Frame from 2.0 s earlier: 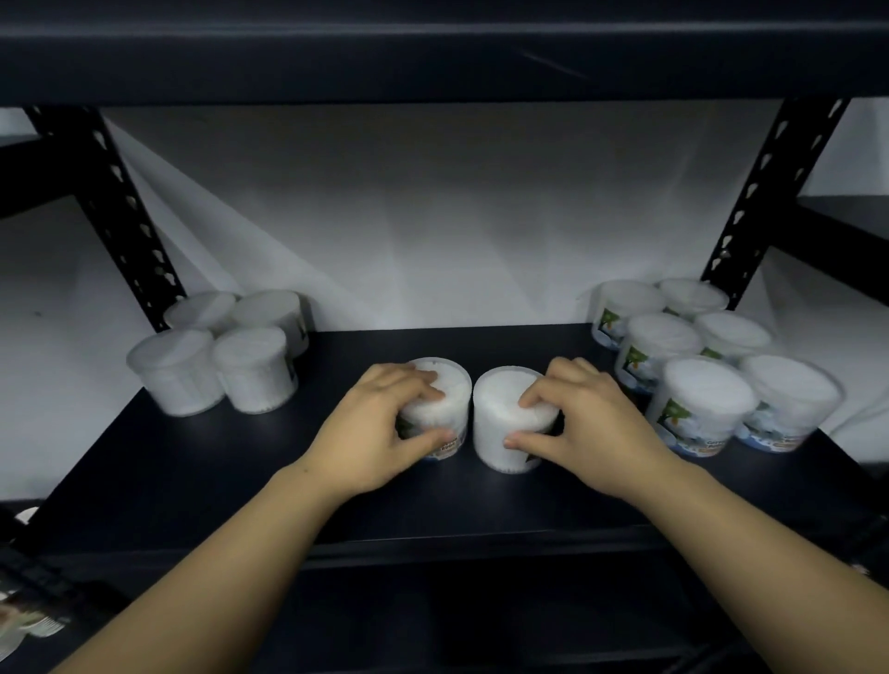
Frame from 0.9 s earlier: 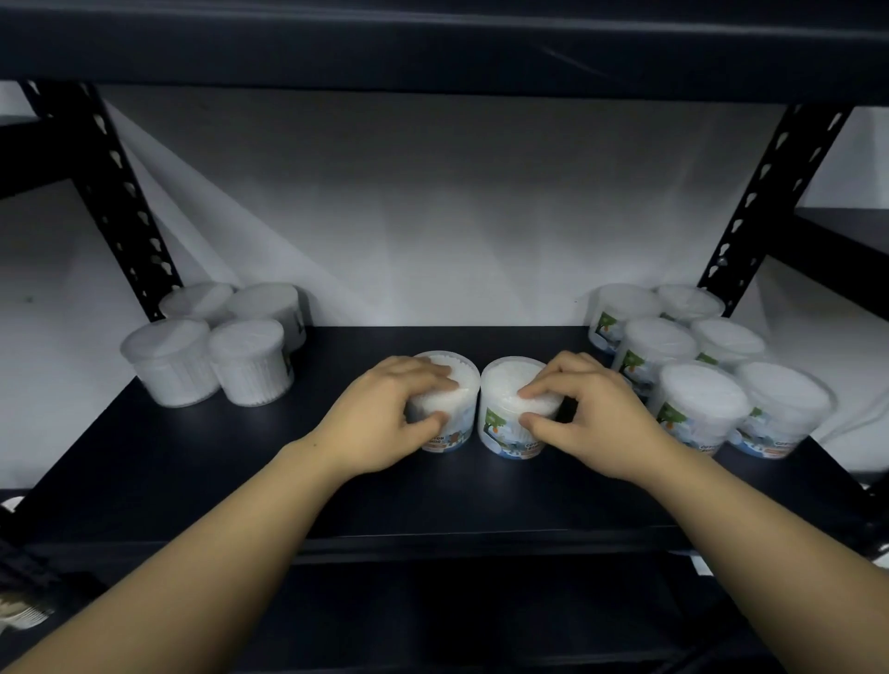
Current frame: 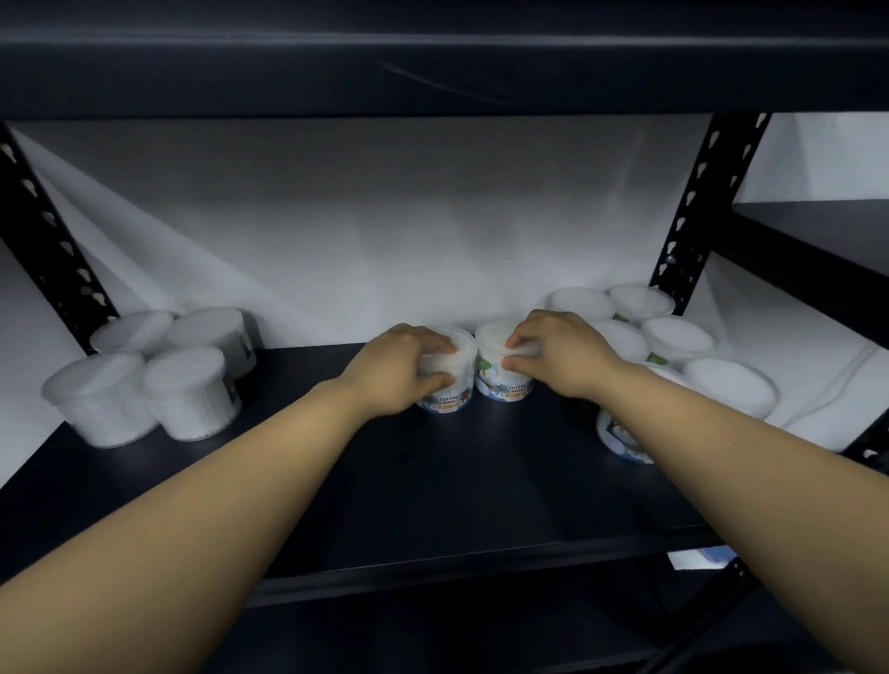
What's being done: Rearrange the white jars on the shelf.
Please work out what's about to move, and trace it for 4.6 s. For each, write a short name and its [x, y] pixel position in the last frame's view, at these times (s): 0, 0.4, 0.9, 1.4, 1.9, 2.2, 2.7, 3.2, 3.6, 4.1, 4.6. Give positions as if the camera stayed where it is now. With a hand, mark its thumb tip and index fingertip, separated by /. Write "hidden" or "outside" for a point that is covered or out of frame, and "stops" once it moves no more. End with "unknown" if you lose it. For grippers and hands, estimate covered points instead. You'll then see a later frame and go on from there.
white cotton swab jar: [446, 371] [462, 342] [464, 330] [466, 331] [460, 325] stops
white cotton swab jar: [503, 361] [514, 333] [516, 327] stops
white cotton swab jar: [101, 399] [101, 399] [101, 399] [101, 399] [101, 399] [101, 399] [105, 394] [208, 418] [296, 429] [310, 428] [327, 431]
white cotton swab jar: [190, 393] [190, 393] [190, 393] [190, 393] [190, 393] [190, 393] [178, 395] [279, 411] [364, 433] [392, 427] [402, 427]
left hand: [447, 378]/[453, 344] [465, 344]/[463, 318] [467, 333]/[464, 308] [469, 331]/[469, 309] [409, 338]/[406, 300] [271, 359]/[264, 320] [123, 419]/[94, 377] [184, 456]/[185, 418] [286, 452]/[270, 430] [318, 434]/[318, 407] [340, 446]/[333, 398]
right hand: [504, 361]/[509, 344] [517, 334]/[518, 320] [520, 327]/[522, 312] [520, 327]/[525, 312] [475, 323]/[477, 305] [338, 352]/[340, 335] [189, 409]/[181, 371] [295, 431]/[278, 401] [377, 455]/[358, 421] [414, 440]/[398, 405] [417, 447]/[401, 404]

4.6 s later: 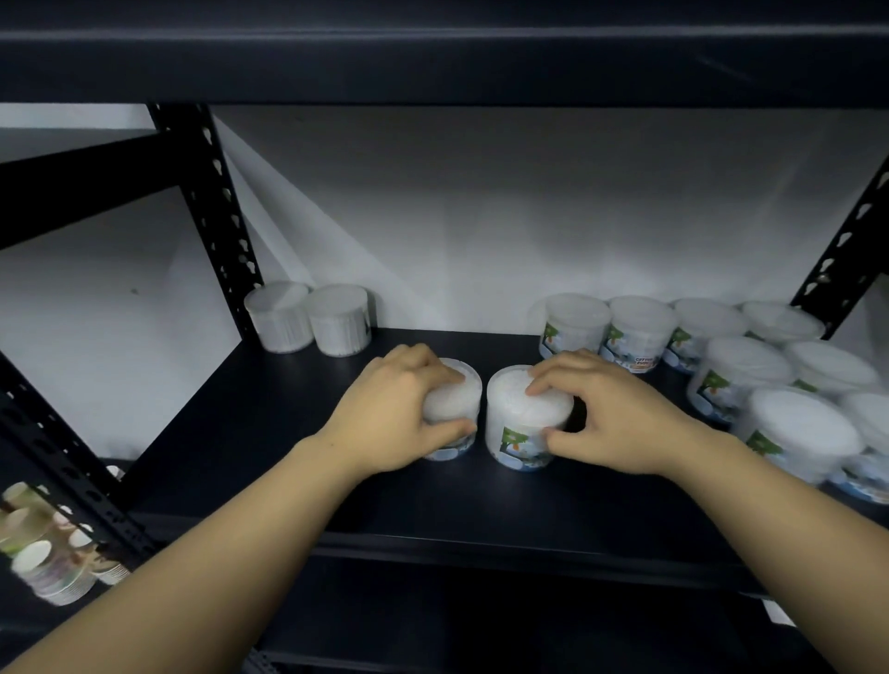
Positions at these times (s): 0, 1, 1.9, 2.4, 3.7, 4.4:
white cotton swab jar: [446, 410] [460, 410] [574, 387] [587, 374] [592, 374] [595, 373]
white cotton swab jar: [525, 417] [539, 415] [652, 394] [662, 381] [665, 377] [670, 377]
left hand: [471, 426]/[460, 379] [463, 428]/[469, 390] [577, 398]/[584, 364] [597, 382]/[598, 351] [603, 381]/[604, 347] [610, 383]/[614, 347]
right hand: [543, 438]/[527, 395] [542, 437]/[542, 397] [657, 405]/[657, 370] [669, 390]/[669, 358] [673, 387]/[674, 353] [738, 376]/[737, 355]

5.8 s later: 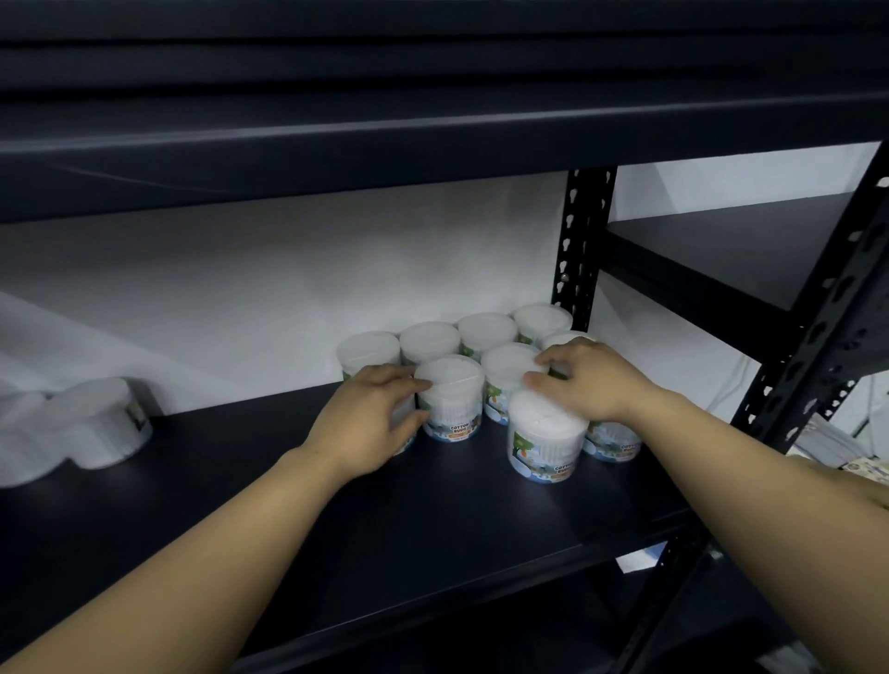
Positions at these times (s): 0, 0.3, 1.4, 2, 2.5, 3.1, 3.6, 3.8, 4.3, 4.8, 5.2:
white cotton swab jar: [19, 439] [19, 439] [19, 439] [35, 432] [57, 440] [150, 513] [193, 534] [200, 530] [206, 522] [217, 514] [219, 513]
white cotton swab jar: [97, 422] [97, 422] [97, 422] [89, 425] [113, 431] [224, 510] [282, 517] [287, 511] [286, 510] [288, 502] [304, 492]
left hand: [423, 415]/[426, 380] [436, 405]/[435, 386] [203, 452]/[188, 397] [29, 462]/outside [31, 485]/[1, 437] [80, 595]/[82, 530] [154, 564]/[141, 511] [186, 553]/[177, 506] [179, 560]/[163, 507] [159, 563]/[174, 500] [159, 569]/[180, 505]
right hand: [526, 377]/[536, 364] [528, 386]/[537, 364] [296, 423]/[306, 376] [57, 464]/[71, 396] [82, 467]/[91, 412] [220, 552]/[199, 510] [286, 548]/[263, 494] [285, 550]/[273, 503] [280, 549]/[259, 496] [258, 549]/[272, 491] [289, 532]/[293, 486]

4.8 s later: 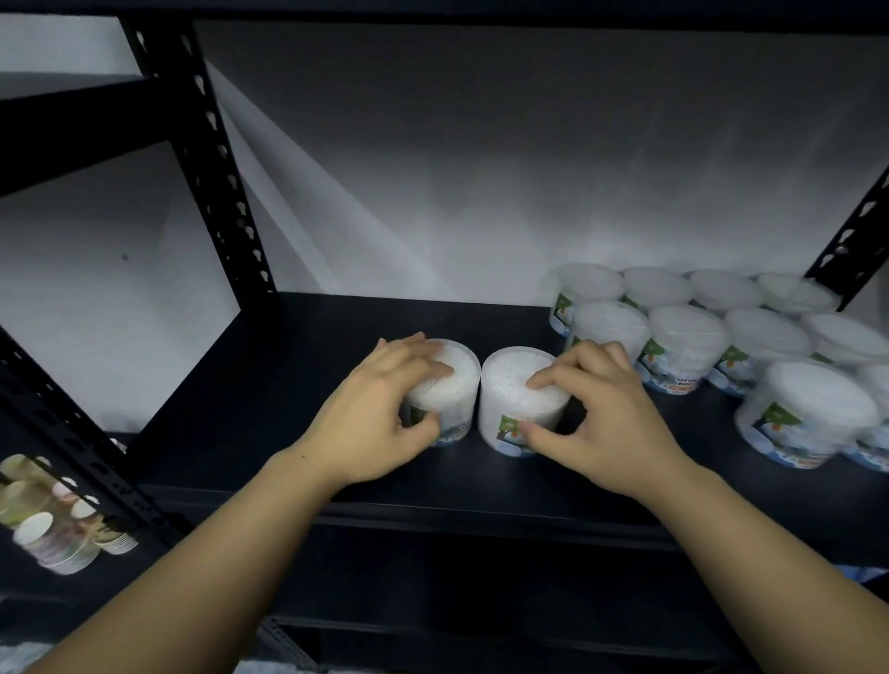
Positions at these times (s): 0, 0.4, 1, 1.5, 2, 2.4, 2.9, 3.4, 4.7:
white cotton swab jar: [442, 392] [446, 393] [473, 395] [571, 404] [646, 406] [653, 401] [657, 400] [649, 402] [676, 419]
white cotton swab jar: [521, 400] [535, 397] [553, 402] [659, 417] [740, 417] [747, 409] [747, 404] [739, 406] [764, 420]
left hand: [437, 415]/[447, 368] [436, 420]/[452, 373] [463, 419]/[476, 376] [554, 429]/[568, 389] [631, 431]/[638, 394] [639, 427]/[645, 389] [647, 426]/[649, 389] [640, 426]/[648, 385] [740, 426]/[718, 394]
right hand: [521, 431]/[531, 385] [544, 425]/[547, 386] [564, 428]/[562, 391] [662, 443]/[662, 408] [746, 442]/[741, 411] [750, 432]/[745, 403] [755, 427]/[740, 399] [753, 430]/[743, 399] [850, 424]/[839, 400]

